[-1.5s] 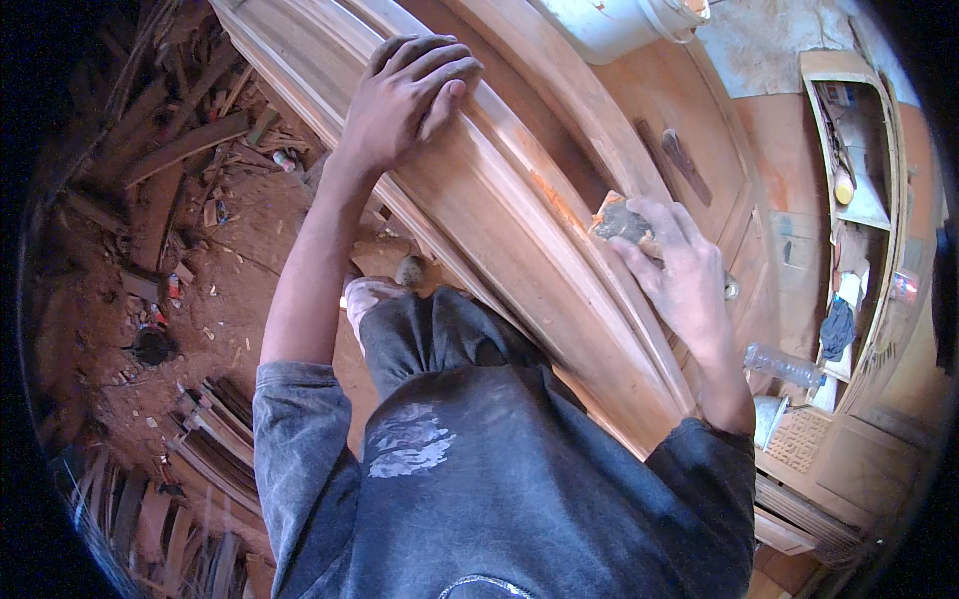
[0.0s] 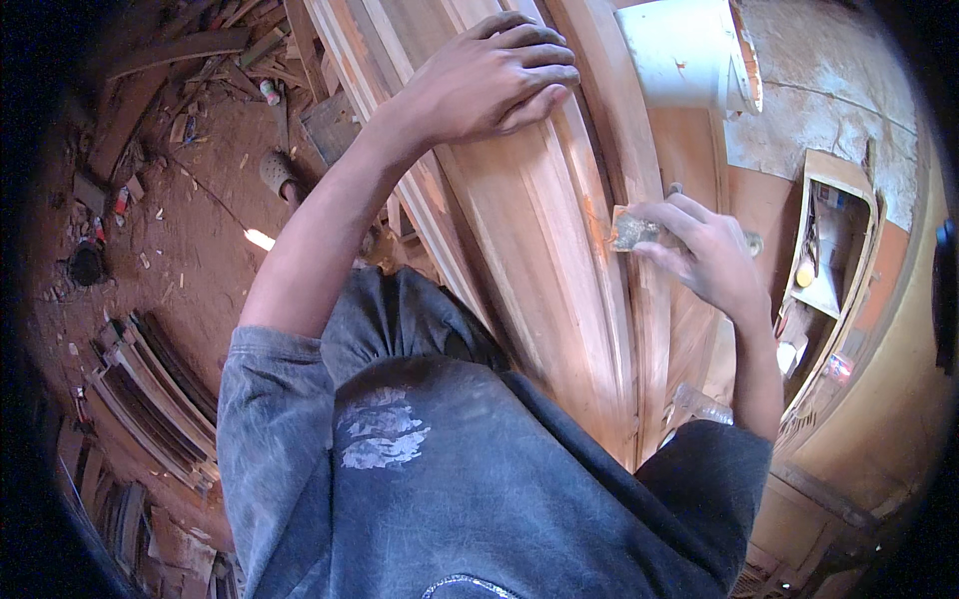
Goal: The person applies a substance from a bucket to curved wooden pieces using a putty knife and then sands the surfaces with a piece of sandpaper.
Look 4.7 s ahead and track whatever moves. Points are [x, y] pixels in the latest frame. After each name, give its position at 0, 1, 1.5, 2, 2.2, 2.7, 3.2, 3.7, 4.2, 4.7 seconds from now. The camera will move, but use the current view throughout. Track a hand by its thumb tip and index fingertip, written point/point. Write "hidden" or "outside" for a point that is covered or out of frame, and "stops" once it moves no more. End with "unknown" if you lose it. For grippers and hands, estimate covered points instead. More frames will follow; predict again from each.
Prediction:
metal putty knife with worn handle: [667, 234] [673, 236] [641, 321] [546, 303] [554, 292] [442, 254] [418, 287] [387, 324] [591, 282] [565, 291]
left hand: [554, 93]/[568, 69] [548, 92]/[563, 70] [536, 109]/[563, 73] [522, 99]/[548, 91] [520, 108]/[550, 91] [480, 88]/[546, 70] [468, 79]/[541, 62] [471, 88]/[546, 66] [601, 195]/[634, 209] [568, 239]/[585, 257]
right hand: [645, 251]/[637, 208] [625, 247]/[617, 218] [620, 325]/[647, 294] [533, 287]/[571, 303] [547, 273]/[570, 295] [409, 251]/[474, 268] [435, 300]/[411, 274] [400, 325]/[377, 312] [583, 289]/[602, 276] [553, 300]/[574, 284]

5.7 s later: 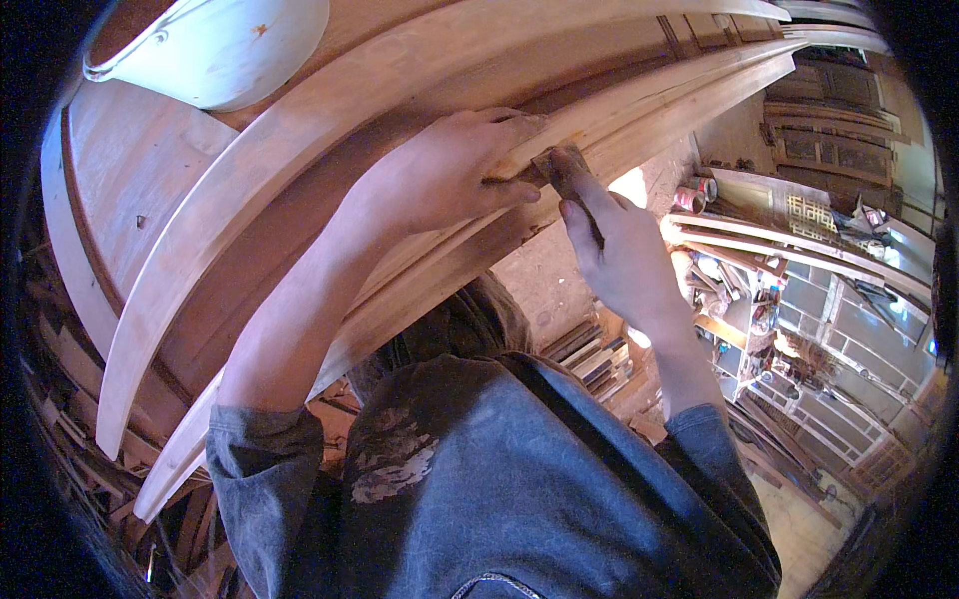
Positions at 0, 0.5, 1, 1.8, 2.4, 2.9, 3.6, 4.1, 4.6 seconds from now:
metal putty knife with worn handle: [574, 187] [581, 185] [562, 198] [647, 220] [585, 197] [587, 191] [567, 202] [586, 205] [550, 208]
left hand: [529, 188]/[542, 117] [527, 189]/[536, 123] [528, 196]/[536, 123] [533, 214]/[538, 136] [541, 201]/[541, 128] [530, 203]/[531, 135] [511, 208]/[525, 131] [514, 213]/[528, 136] [506, 211]/[527, 133]
right hand: [572, 209]/[563, 159] [585, 209]/[571, 167] [564, 224]/[557, 175] [636, 184]/[622, 180] [590, 224]/[592, 178] [588, 215]/[589, 166] [566, 225]/[565, 185] [572, 220]/[582, 176] [543, 226]/[550, 190]

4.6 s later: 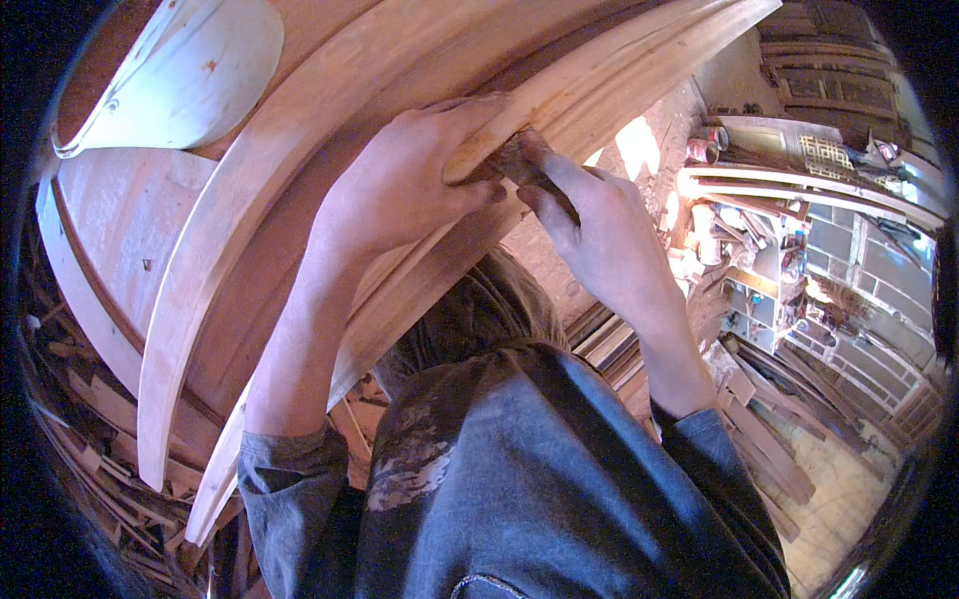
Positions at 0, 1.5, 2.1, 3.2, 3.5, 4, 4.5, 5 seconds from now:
metal putty knife with worn handle: [539, 177] [551, 231] [663, 118] [585, 83] [552, 99] [569, 89] [547, 80] [570, 76]
left hand: [491, 188]/[498, 104] [453, 234]/[407, 191] [497, 326]/[467, 294] [514, 306]/[476, 298] [525, 299]/[486, 290] [519, 301]/[479, 294] [515, 299]/[478, 291] [508, 306]/[470, 301]
right hand: [534, 196]/[536, 158] [554, 237]/[560, 206] [676, 123]/[652, 110] [583, 91]/[541, 65] [554, 105]/[505, 90] [567, 96]/[512, 73] [564, 87]/[495, 62] [574, 85]/[503, 56]

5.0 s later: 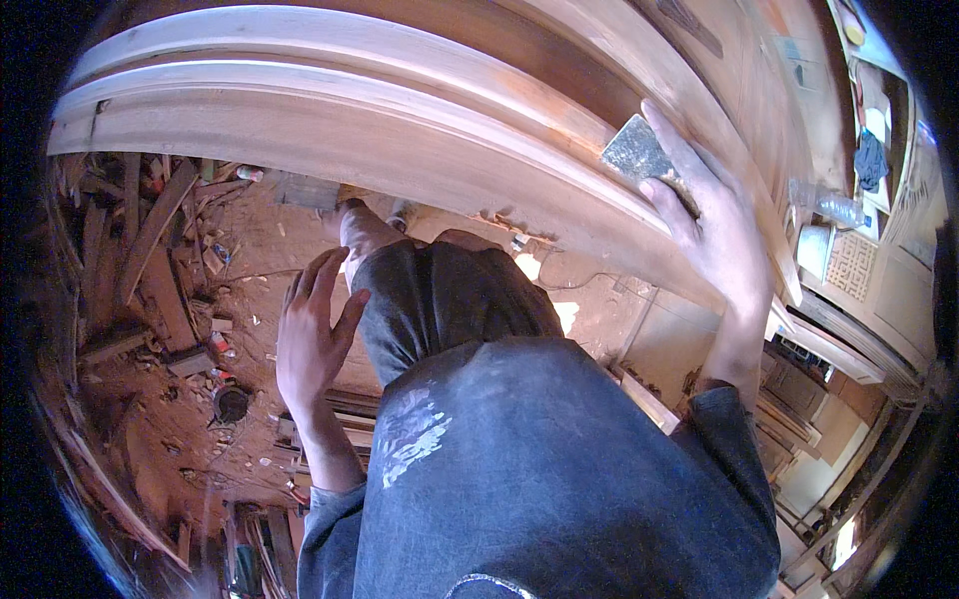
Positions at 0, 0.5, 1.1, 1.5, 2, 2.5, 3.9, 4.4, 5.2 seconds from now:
metal putty knife with worn handle: [659, 171] [643, 162] [639, 159] [660, 40] [710, 203] [723, 204] hidden outside hidden
left hand: [363, 293]/[340, 250] [367, 285]/[346, 239] [383, 284]/[366, 236] [433, 305]/[419, 235] [522, 244]/[523, 122] [495, 263]/[530, 169] [125, 98]/[138, 14] [170, 42]/[168, 7] [161, 29]/[162, 3]
right hand: [650, 183]/[644, 103] [635, 178]/[632, 100] [627, 179]/[628, 107] [649, 62]/[688, 10] [711, 191]/[732, 165] [716, 193]/[743, 165] unknown

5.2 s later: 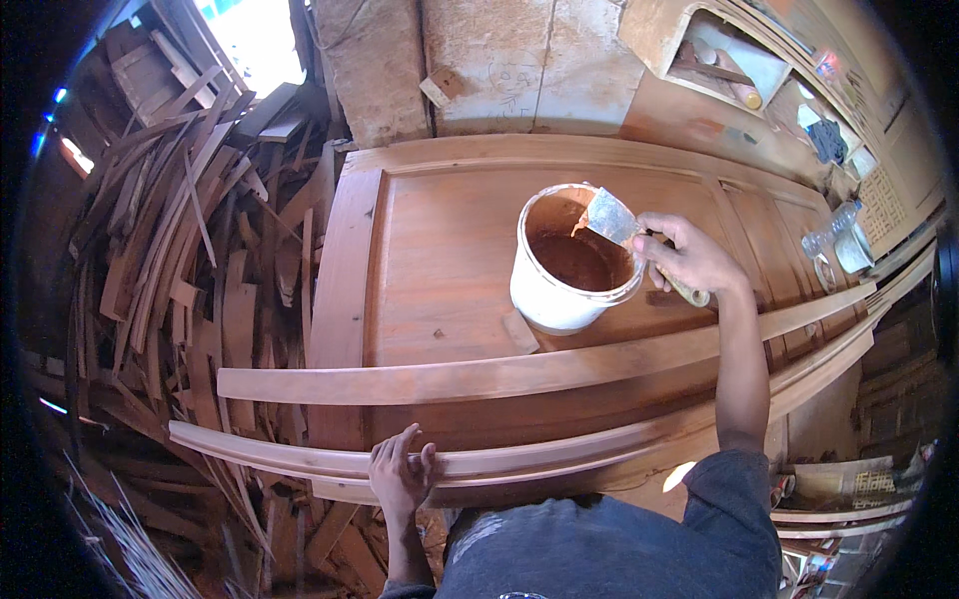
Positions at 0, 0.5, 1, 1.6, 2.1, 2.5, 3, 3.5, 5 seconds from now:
metal putty knife with worn handle: [637, 240] [599, 324] [512, 413] [469, 484] [361, 556] [351, 540] [356, 540] [357, 539] [338, 523]
left hand: [428, 447]/[414, 429] [510, 425]/[519, 392] [506, 458]/[501, 435] [471, 523]/[453, 510] [384, 582]/[393, 560] [368, 567]/[379, 546] [371, 567]/[384, 546] [371, 567]/[386, 546] [371, 528]/[375, 508]
right hand: [629, 240]/[636, 255] [605, 324]/[587, 309] [546, 424]/[536, 380] [561, 453]/[525, 452] [465, 468]/[451, 454] [473, 458]/[453, 442] [477, 460]/[457, 454] [467, 455]/[450, 449] [467, 463]/[459, 450]

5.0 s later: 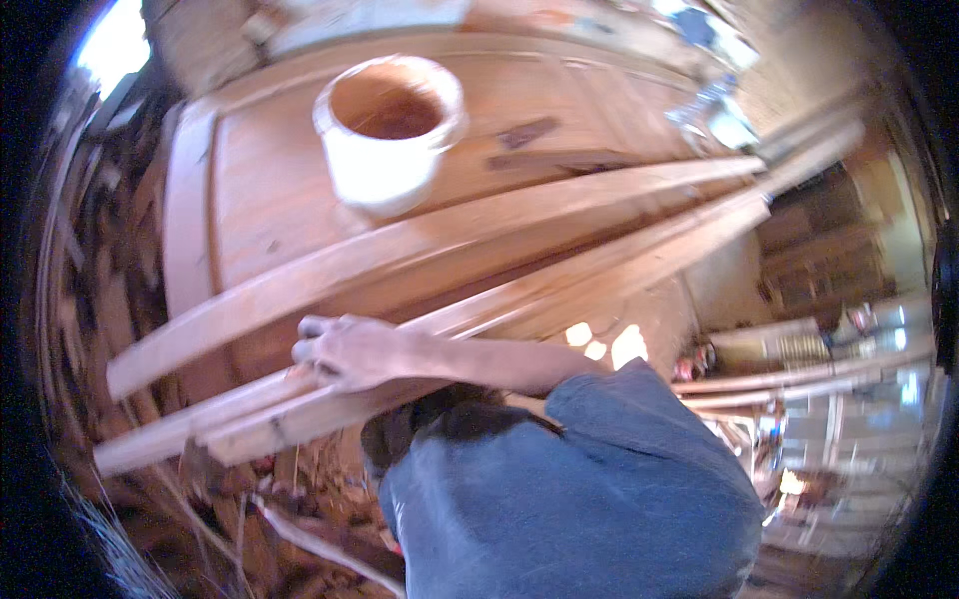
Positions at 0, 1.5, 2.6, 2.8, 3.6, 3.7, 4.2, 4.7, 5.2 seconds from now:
metal putty knife with worn handle: [232, 482] [574, 362] [530, 306] [507, 121] [329, 337] [317, 340] [328, 332] [335, 331] [345, 390]
left hand: [261, 476]/[262, 455] [559, 389]/[550, 381] [445, 444]/[435, 431] [399, 455]/[391, 440] [215, 405]/[207, 397] [215, 402]/[206, 395] [212, 397]/[206, 395] [210, 397]/[206, 397] [214, 405]/[208, 401]
right hand: [324, 372]/[312, 361] [581, 384]/[561, 368] [553, 297]/[557, 302] [523, 143]/[516, 132] [339, 346]/[309, 327] [327, 351]/[297, 336] [333, 345]/[316, 345] [334, 345]/[322, 341] [353, 408]/[333, 367]

